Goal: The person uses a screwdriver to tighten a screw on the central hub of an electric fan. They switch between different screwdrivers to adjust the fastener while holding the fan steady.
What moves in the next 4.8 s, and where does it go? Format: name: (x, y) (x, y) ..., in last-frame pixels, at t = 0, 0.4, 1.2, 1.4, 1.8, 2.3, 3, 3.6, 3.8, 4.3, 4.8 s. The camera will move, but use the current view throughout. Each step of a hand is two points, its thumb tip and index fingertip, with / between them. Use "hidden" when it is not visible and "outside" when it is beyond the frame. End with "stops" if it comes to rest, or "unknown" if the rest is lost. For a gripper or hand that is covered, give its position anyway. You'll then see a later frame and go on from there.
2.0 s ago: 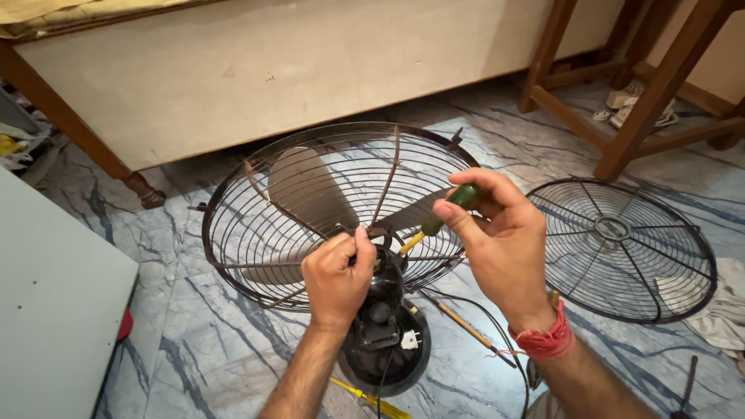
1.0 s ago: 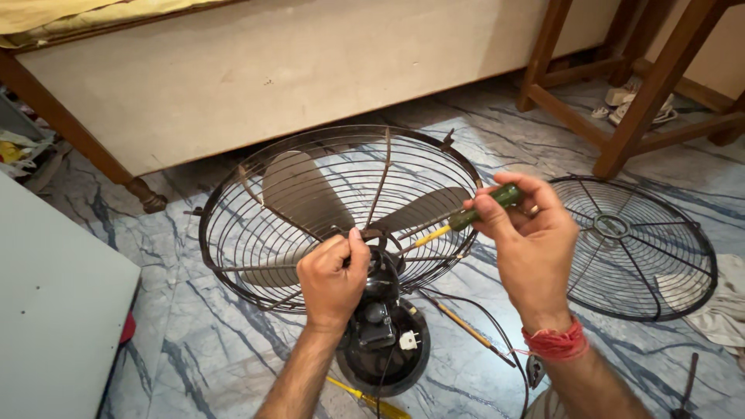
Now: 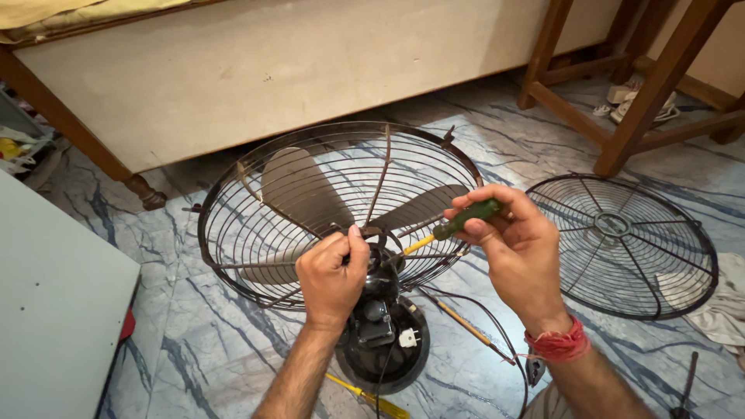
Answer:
green-handled screwdriver with yellow shaft: (442, 232) (451, 236) (429, 253) (425, 256) (461, 231) (445, 226) (444, 227) (436, 224) stops
right hand: (469, 222)/(469, 196) (481, 221)/(483, 201) (391, 281)/(393, 264) (416, 266)/(411, 248) (487, 205)/(490, 187) (482, 205)/(489, 188) (482, 205)/(489, 190) (458, 205)/(468, 180) (459, 203)/(466, 183) (455, 197)/(457, 183) (457, 189)/(463, 182)

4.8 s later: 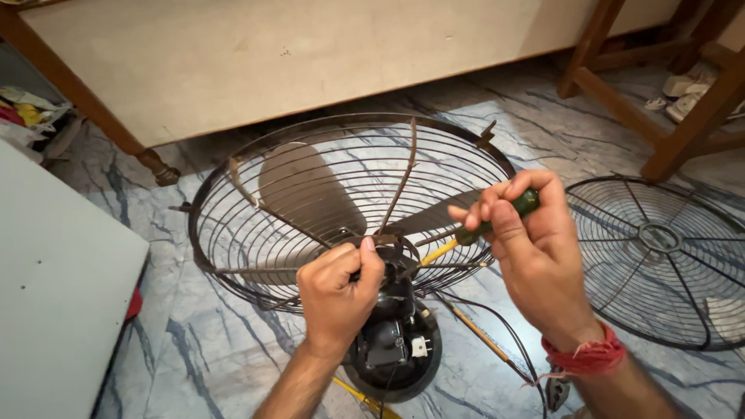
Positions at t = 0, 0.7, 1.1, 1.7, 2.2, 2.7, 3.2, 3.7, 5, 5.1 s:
green-handled screwdriver with yellow shaft: (466, 236) (454, 249) (464, 241) (470, 228) (468, 238) (466, 236) (448, 246) (469, 235) (461, 252) (455, 247)
right hand: (495, 202)/(504, 194) (566, 176)/(523, 219) (566, 192)/(510, 211) (525, 169)/(500, 126) (566, 141)/(539, 214) (559, 149)/(551, 216) (534, 173)/(537, 236) (539, 178)/(498, 203) (476, 237)/(487, 225) (470, 234)/(473, 220)

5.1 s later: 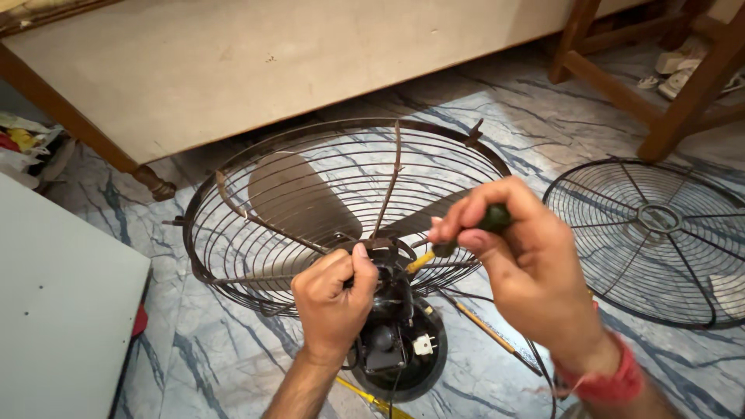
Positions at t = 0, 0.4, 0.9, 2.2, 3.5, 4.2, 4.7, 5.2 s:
green-handled screwdriver with yellow shaft: (446, 247) (441, 231) (443, 245) (483, 360) (517, 395) stops
long thin orange screwdriver: (485, 329) (485, 329) (485, 329) (485, 329) (519, 241) (490, 207) (511, 205) (511, 209)
right hand: (461, 232)/(463, 218) (449, 211)/(447, 162) (453, 219)/(461, 182) (485, 332)/(496, 325) (522, 260)/(501, 246) (493, 204)/(480, 205) (479, 212)/(499, 200) (473, 223)/(495, 208)

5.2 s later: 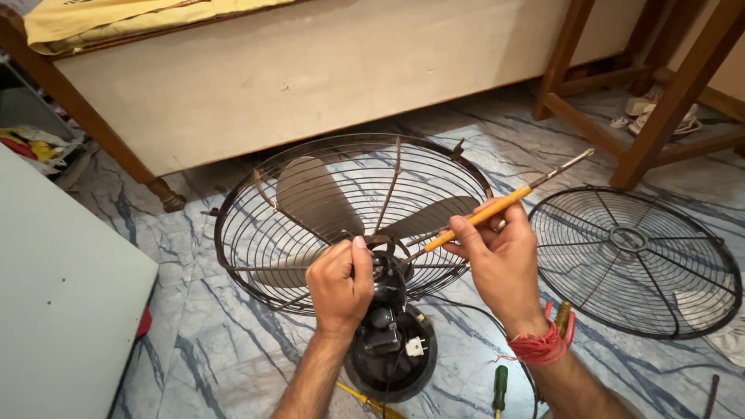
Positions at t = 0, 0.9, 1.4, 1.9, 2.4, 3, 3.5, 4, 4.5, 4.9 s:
long thin orange screwdriver: (489, 211) (487, 216) (486, 218) (481, 208) (470, 202) (480, 214) (471, 218) (465, 222) (462, 201) (456, 203)
left hand: (360, 238)/(361, 263) (360, 238)/(361, 264) (359, 238)/(362, 264) (375, 241)/(368, 261) (419, 255)/(411, 253) (380, 237)/(361, 266) (373, 237)/(357, 268) (373, 238)/(358, 269) (370, 239)/(357, 270) (364, 237)/(353, 268)
right hand: (457, 220)/(476, 209) (456, 227)/(472, 215) (453, 231)/(468, 219) (444, 225)/(461, 210) (477, 191)/(471, 186) (579, 155)/(531, 204) (594, 156)/(538, 206) (547, 160)/(523, 207) (519, 139)/(502, 193) (460, 174)/(440, 188)

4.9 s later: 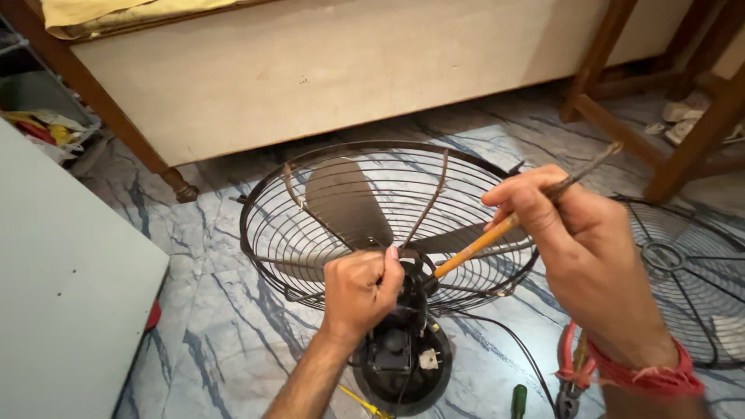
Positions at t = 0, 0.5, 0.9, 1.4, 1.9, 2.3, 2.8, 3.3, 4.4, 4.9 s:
long thin orange screwdriver: (510, 222) (526, 233) (523, 232) (542, 239) (548, 247) (546, 252) (545, 254) (550, 255) (530, 240) (546, 252)
right hand: (518, 190)/(489, 203) (526, 227)/(518, 209) (524, 227)/(517, 217) (539, 228)/(543, 215) (545, 235)/(568, 228) (544, 240)/(564, 234) (542, 244)/(561, 233) (540, 244)/(557, 236) (521, 232)/(525, 232) (570, 209)/(545, 268)

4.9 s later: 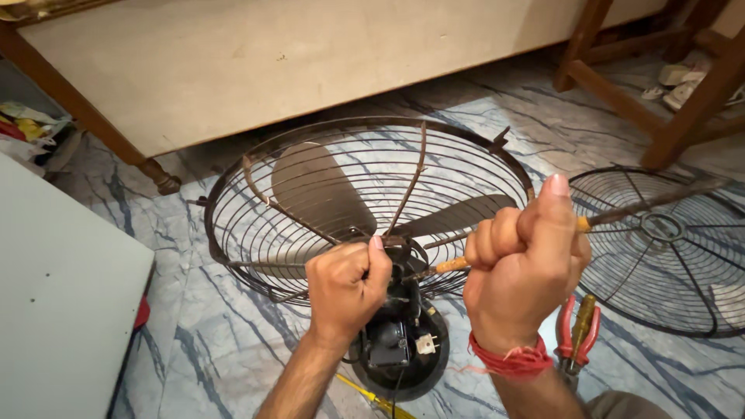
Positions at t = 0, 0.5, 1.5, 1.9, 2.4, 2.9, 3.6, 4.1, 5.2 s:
long thin orange screwdriver: (541, 236) (538, 236) (504, 293) (470, 353) hidden hidden (460, 376) stops
black-handled screwdriver: outside outside outside outside outside outside (613, 225) (507, 253) (539, 262)
black electric table fan: (384, 263) (385, 261) (380, 264) (387, 268) (365, 263) (365, 263) (365, 263) (365, 263) (377, 259)
left hand: (379, 239)/(369, 274) (381, 239)/(371, 275) (386, 244)/(378, 253) (424, 256)/(409, 260) (556, 315)/(561, 271) (665, 245)/(682, 160) (506, 168)/(511, 142) (372, 192)/(391, 177) (356, 242)/(352, 270)
right hand: (568, 188)/(540, 255) (543, 188)/(538, 249) (556, 272)/(519, 272) (503, 320)/(495, 321) (508, 302)/(510, 304) (726, 384)/outside (585, 250)/(601, 216) (532, 268)/(536, 239) (580, 233)/(611, 226)

